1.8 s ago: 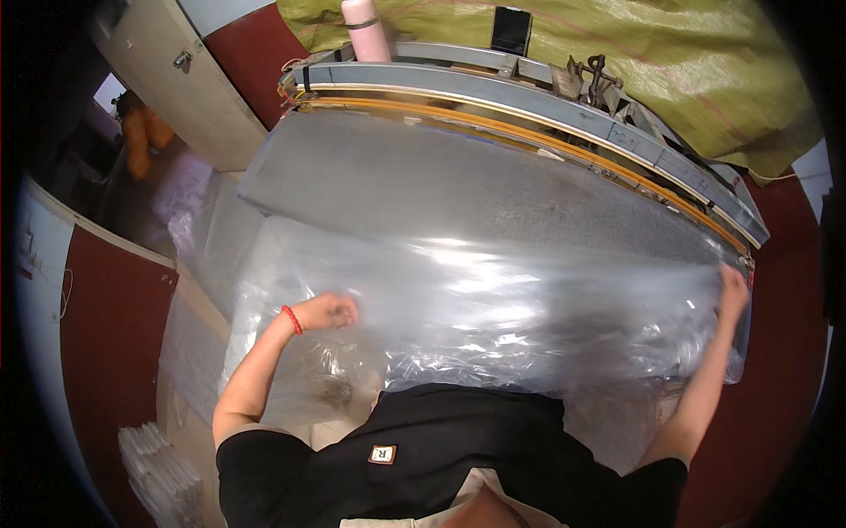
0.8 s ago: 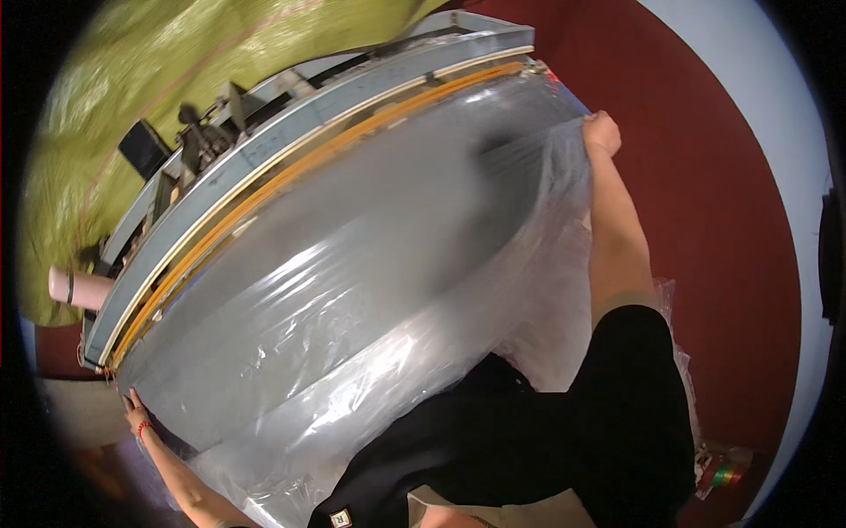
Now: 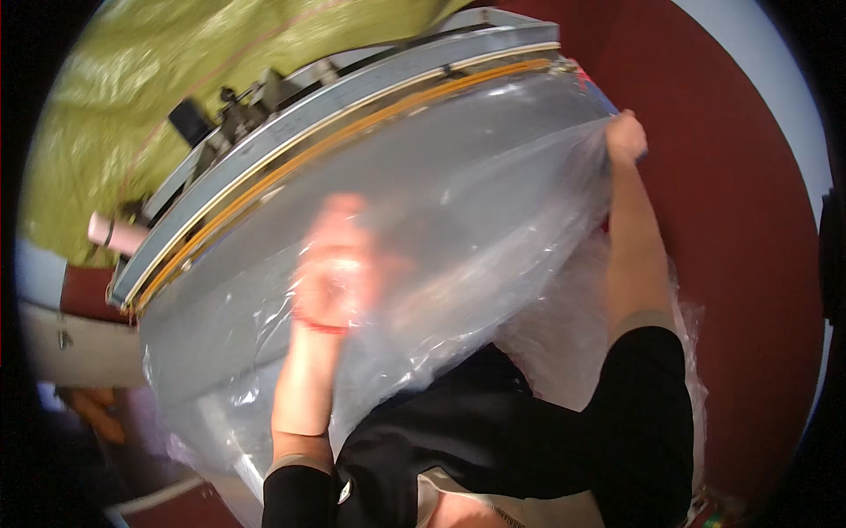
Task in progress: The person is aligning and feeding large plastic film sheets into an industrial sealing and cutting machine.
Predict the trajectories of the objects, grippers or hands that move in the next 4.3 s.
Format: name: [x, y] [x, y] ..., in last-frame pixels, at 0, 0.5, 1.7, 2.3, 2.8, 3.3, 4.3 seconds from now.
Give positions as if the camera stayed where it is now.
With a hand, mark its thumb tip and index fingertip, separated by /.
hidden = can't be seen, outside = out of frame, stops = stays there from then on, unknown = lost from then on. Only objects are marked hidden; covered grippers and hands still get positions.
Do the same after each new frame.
large clear plastic film sheet: [410, 277] [379, 320] [342, 316] [350, 275] [342, 268] [350, 277] [272, 373]
left hand: [354, 248]/[360, 208] [315, 437]/[316, 393] [225, 290]/[217, 285] [161, 291]/[165, 294] [154, 287]/[158, 292] [172, 286]/[180, 286] [218, 302]/[202, 304]
right hand: [620, 119]/[626, 121] [612, 112]/[621, 114] [646, 109]/[645, 112] [535, 71]/[536, 76] [525, 63]/[529, 66] [581, 79]/[585, 78] [220, 294]/[221, 303]

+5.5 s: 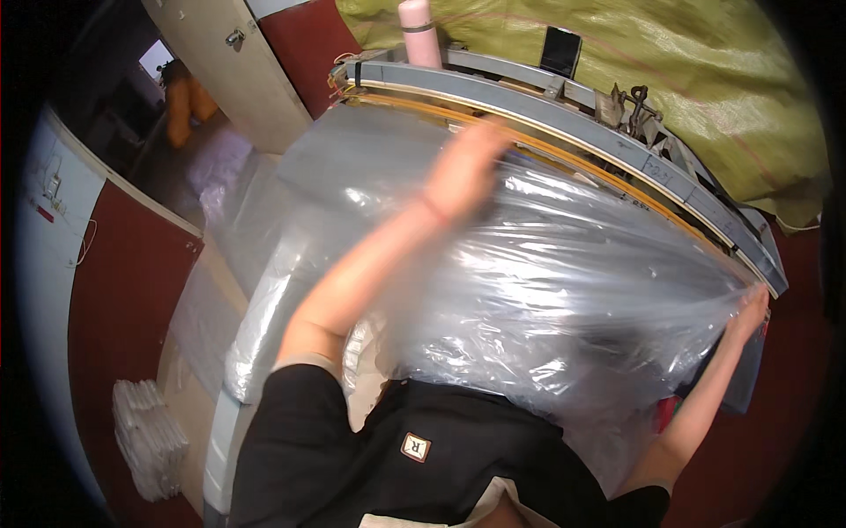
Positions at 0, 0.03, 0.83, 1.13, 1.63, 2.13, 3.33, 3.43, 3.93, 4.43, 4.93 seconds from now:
large clear plastic film sheet: [522, 277] [517, 276] [491, 273] [484, 255] [492, 268] [595, 315] [602, 292] [600, 293] [598, 293] [558, 318] [502, 282]
left hand: [509, 186]/[532, 164] [460, 164]/[485, 138] [330, 165]/[330, 143] [296, 87]/[293, 81] [325, 149]/[319, 136] [507, 141]/[501, 149] [712, 364]/[711, 356] [719, 364]/[717, 356] [731, 363]/[731, 361] [413, 314]/[422, 316] [390, 190]/[407, 160]
right hand: [761, 284]/[757, 277] [764, 289]/[761, 283] [765, 357]/[763, 359] [763, 359]/[761, 361] [758, 356]/[757, 357] [756, 343]/[753, 344] [753, 340]/[748, 342] [753, 340]/[748, 342] [755, 342]/[750, 344] [756, 347]/[754, 344] [757, 358]/[755, 360]

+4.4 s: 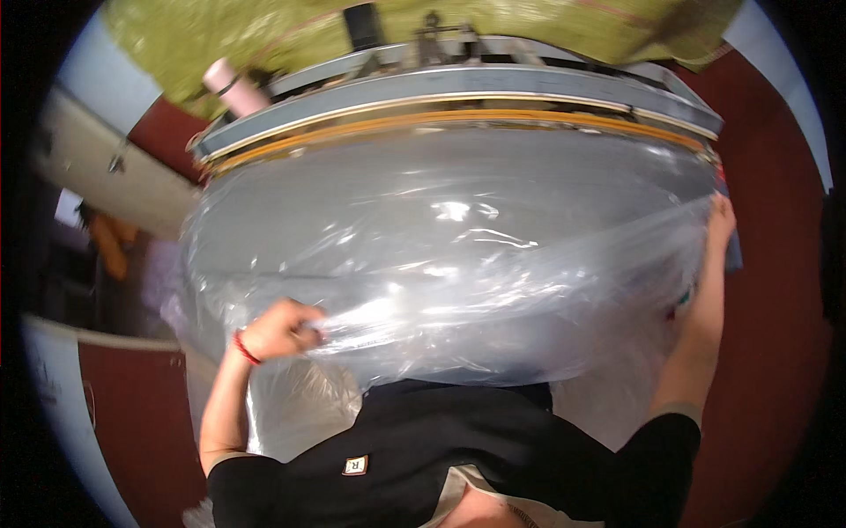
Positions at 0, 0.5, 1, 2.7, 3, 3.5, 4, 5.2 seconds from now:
large clear plastic film sheet: [456, 277] [429, 259] [434, 267] [473, 217] [472, 218] [480, 230] [390, 266] [436, 274]
left hand: [308, 342]/[317, 339] [258, 244]/[256, 213] [313, 210]/[310, 185] [241, 164]/[247, 164] [244, 163]/[243, 164] [238, 187]/[235, 186] [225, 198]/[223, 197] [328, 346]/[322, 329]
right hand: [712, 192]/[710, 191] [721, 202]/[721, 204] [731, 215]/[728, 216] [689, 133]/[688, 137] [682, 135]/[686, 139] [715, 162]/[722, 162] [436, 159]/[439, 130] [681, 204]/[684, 212]

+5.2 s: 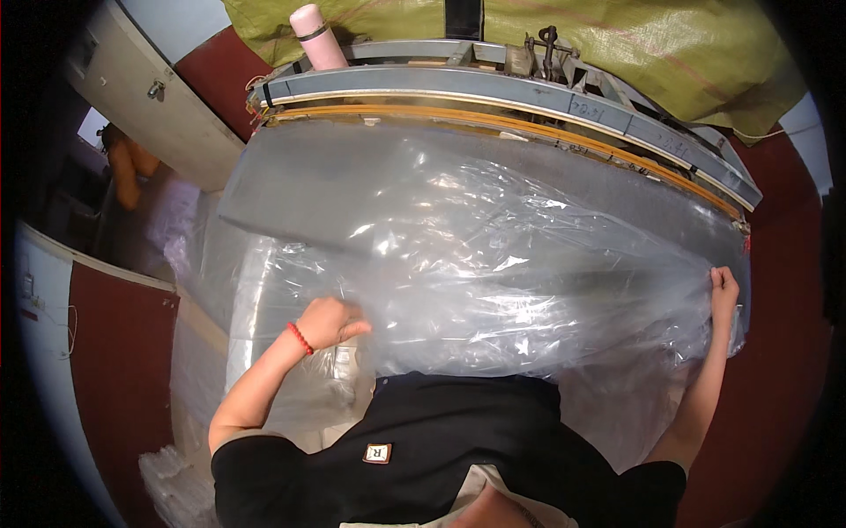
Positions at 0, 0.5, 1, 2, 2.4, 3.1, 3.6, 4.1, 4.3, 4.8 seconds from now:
large clear plastic film sheet: [496, 277] [496, 277] [502, 281] [517, 251] [517, 248] [497, 272] [478, 269] [470, 279] [469, 288] [428, 248]
left hand: [366, 323]/[362, 304] [399, 203]/[399, 207] [406, 223]/[399, 234] [352, 104]/[352, 109] [353, 106]/[347, 111] [363, 160]/[361, 159] [445, 204]/[419, 194] [375, 286]/[382, 288] [296, 289]/[298, 292] [284, 169]/[265, 154]
right hand: [717, 269]/[718, 277] [717, 267]/[717, 272] [718, 268]/[718, 273] [697, 194]/[696, 196] [695, 186]/[697, 193] [695, 287]/[697, 297] [579, 191]/[585, 164] [579, 112]/[569, 120] [694, 166]/[687, 162] [740, 257]/[742, 259]

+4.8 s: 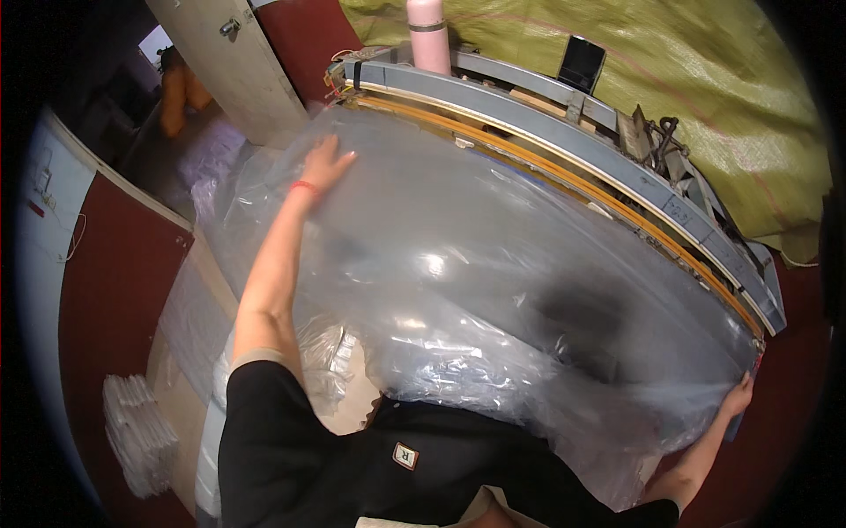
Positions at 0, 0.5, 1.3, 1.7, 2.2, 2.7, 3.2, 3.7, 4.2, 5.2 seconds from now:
large clear plastic film sheet: [482, 290] [449, 274] [401, 293] [283, 362] [339, 318] [442, 277] [572, 351] [601, 369] [628, 383] [634, 377]
left hand: [352, 157]/[335, 134] [297, 118]/[296, 110] [230, 286]/[231, 285] [238, 278]/[229, 280] [292, 293]/[296, 254] [231, 350]/[229, 342] [529, 302]/[554, 279] [671, 312]/[678, 304] [720, 338]/[722, 325] [558, 306]/[563, 314]
right hand: [749, 372]/[749, 374] [756, 382]/[758, 390] [753, 283]/[758, 275] [342, 308]/[322, 248] [629, 66]/[584, 37] [693, 244]/[693, 227] [660, 404]/[660, 397] [625, 448]/[632, 441] [712, 337]/[713, 331] [739, 382]/[741, 388]

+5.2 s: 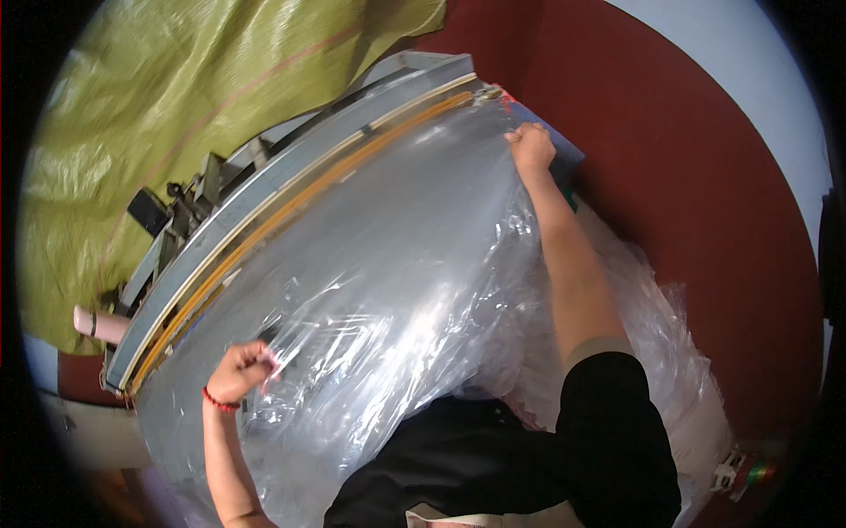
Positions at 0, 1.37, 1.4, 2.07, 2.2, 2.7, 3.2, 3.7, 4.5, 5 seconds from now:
large clear plastic film sheet: [390, 304] [339, 349] [338, 348] [315, 341] [313, 341] [299, 326] [299, 358] [293, 388] [302, 391] [349, 365]
left hand: [270, 369]/[276, 368] [208, 386]/[200, 372] [205, 381]/[197, 369] [156, 361]/[156, 363] [150, 375]/[156, 376] [144, 364]/[149, 370] [143, 387]/[142, 388] [188, 430]/[176, 425] [190, 414]/[179, 407] [230, 418]/[207, 393]
right hand: [513, 134]/[523, 132] [542, 120]/[546, 120] [542, 118]/[546, 118] [506, 98]/[510, 98] [453, 108]/[459, 109] [452, 98]/[460, 100] [373, 108]/[389, 96] [351, 229]/[356, 227] [503, 155]/[515, 155] [502, 155]/[514, 156]

